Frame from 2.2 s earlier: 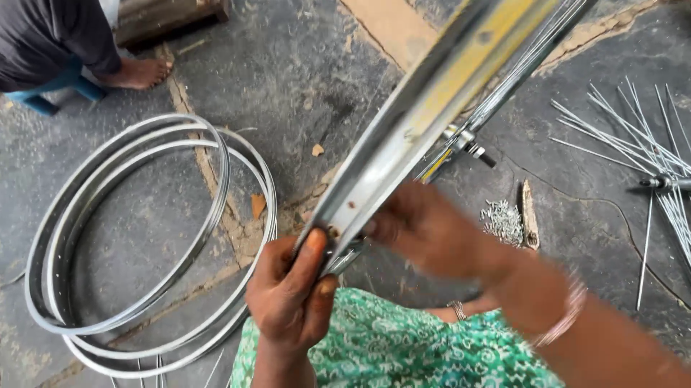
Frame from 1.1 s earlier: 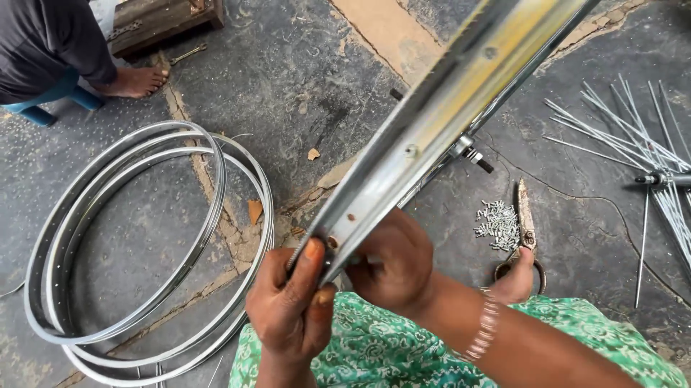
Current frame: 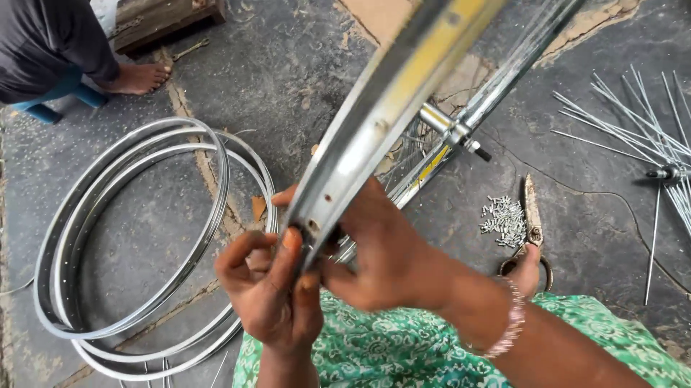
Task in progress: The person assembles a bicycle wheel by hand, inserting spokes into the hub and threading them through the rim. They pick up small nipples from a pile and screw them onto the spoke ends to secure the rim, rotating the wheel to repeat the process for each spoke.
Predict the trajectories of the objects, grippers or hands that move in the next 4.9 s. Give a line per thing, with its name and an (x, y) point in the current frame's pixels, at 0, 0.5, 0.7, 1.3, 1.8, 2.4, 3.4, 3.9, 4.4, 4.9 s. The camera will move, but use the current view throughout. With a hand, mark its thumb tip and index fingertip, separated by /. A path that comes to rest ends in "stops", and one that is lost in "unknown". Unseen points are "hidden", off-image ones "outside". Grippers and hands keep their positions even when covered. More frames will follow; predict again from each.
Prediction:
partly spoked chrome bicycle wheel: (426, 113) (422, 117) (418, 106) (403, 137) (385, 146) (432, 154) (411, 192) (418, 143) (395, 126) (388, 137)
left hand: (310, 273)/(288, 237) (321, 269)/(300, 232) (317, 260)/(293, 222) (348, 291)/(316, 252) (353, 293)/(314, 260) (394, 328)/(392, 280) (325, 242)/(283, 184) (308, 228)/(256, 176) (274, 266)/(214, 224) (291, 291)/(239, 240)
right hand: (311, 254)/(292, 202) (319, 246)/(338, 231) (341, 228)/(338, 197) (446, 238)/(448, 232) (435, 248)/(438, 230) (583, 62)/outside (501, 125)/(536, 71) (470, 175)/(444, 145) (462, 170)/(453, 154) (474, 166)/(464, 151)

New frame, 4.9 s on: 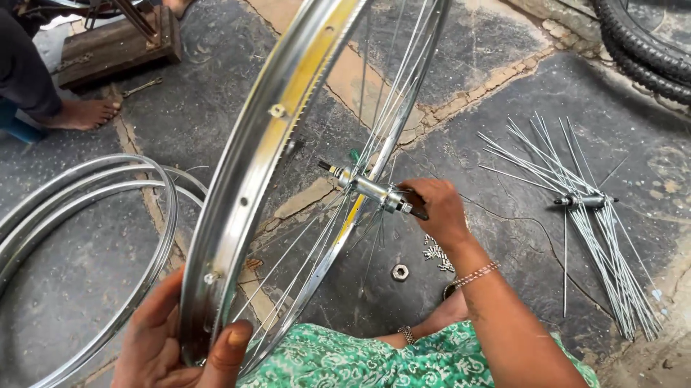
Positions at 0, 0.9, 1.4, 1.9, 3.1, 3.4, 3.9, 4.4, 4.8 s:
partly spoked chrome bicycle wheel: (329, 172) (280, 190) (283, 193) (247, 232) (255, 203) (267, 188) (326, 173) (380, 198) (395, 200)
left hand: (239, 316)/(189, 271) (236, 319)/(190, 275) (266, 342)/(263, 310) (271, 346)/(271, 323) (230, 305)/(228, 290) (211, 294)/(201, 278) (230, 317)/(194, 281) (266, 352)/(219, 301) (263, 334)/(217, 285)
right hand: (411, 198)/(401, 185) (350, 261)/(356, 204) (272, 337)/(258, 293) (334, 262)/(335, 244) (320, 284)/(310, 278) (313, 239)/(313, 238) (362, 230)/(356, 234) (397, 224)/(380, 231) (402, 217)/(386, 225)

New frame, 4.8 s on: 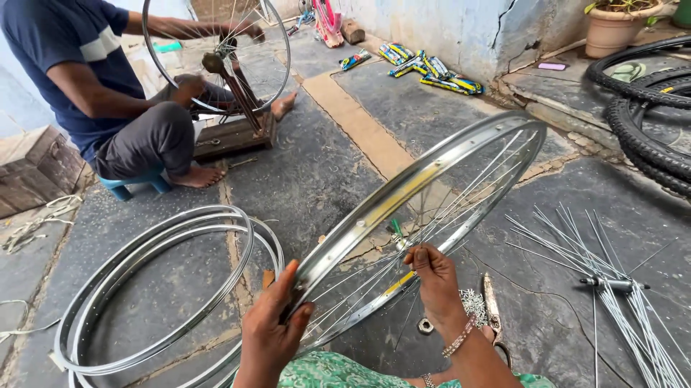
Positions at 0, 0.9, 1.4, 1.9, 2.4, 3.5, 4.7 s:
partly spoked chrome bicycle wheel: (408, 232) (409, 235) (409, 234) (403, 237) (402, 240) (417, 231) (422, 222)
left hand: (312, 301)/(291, 263) (284, 304)/(271, 275) (280, 308)/(265, 279) (269, 307)/(253, 281) (264, 308)/(249, 284) (284, 318)/(264, 295) (297, 306)/(280, 279)
right hand: (419, 251)/(407, 257) (431, 243)/(416, 251) (429, 244)/(413, 251) (446, 236)/(434, 246) (449, 236)/(433, 243) (423, 250)/(409, 256) (389, 264)/(382, 268)

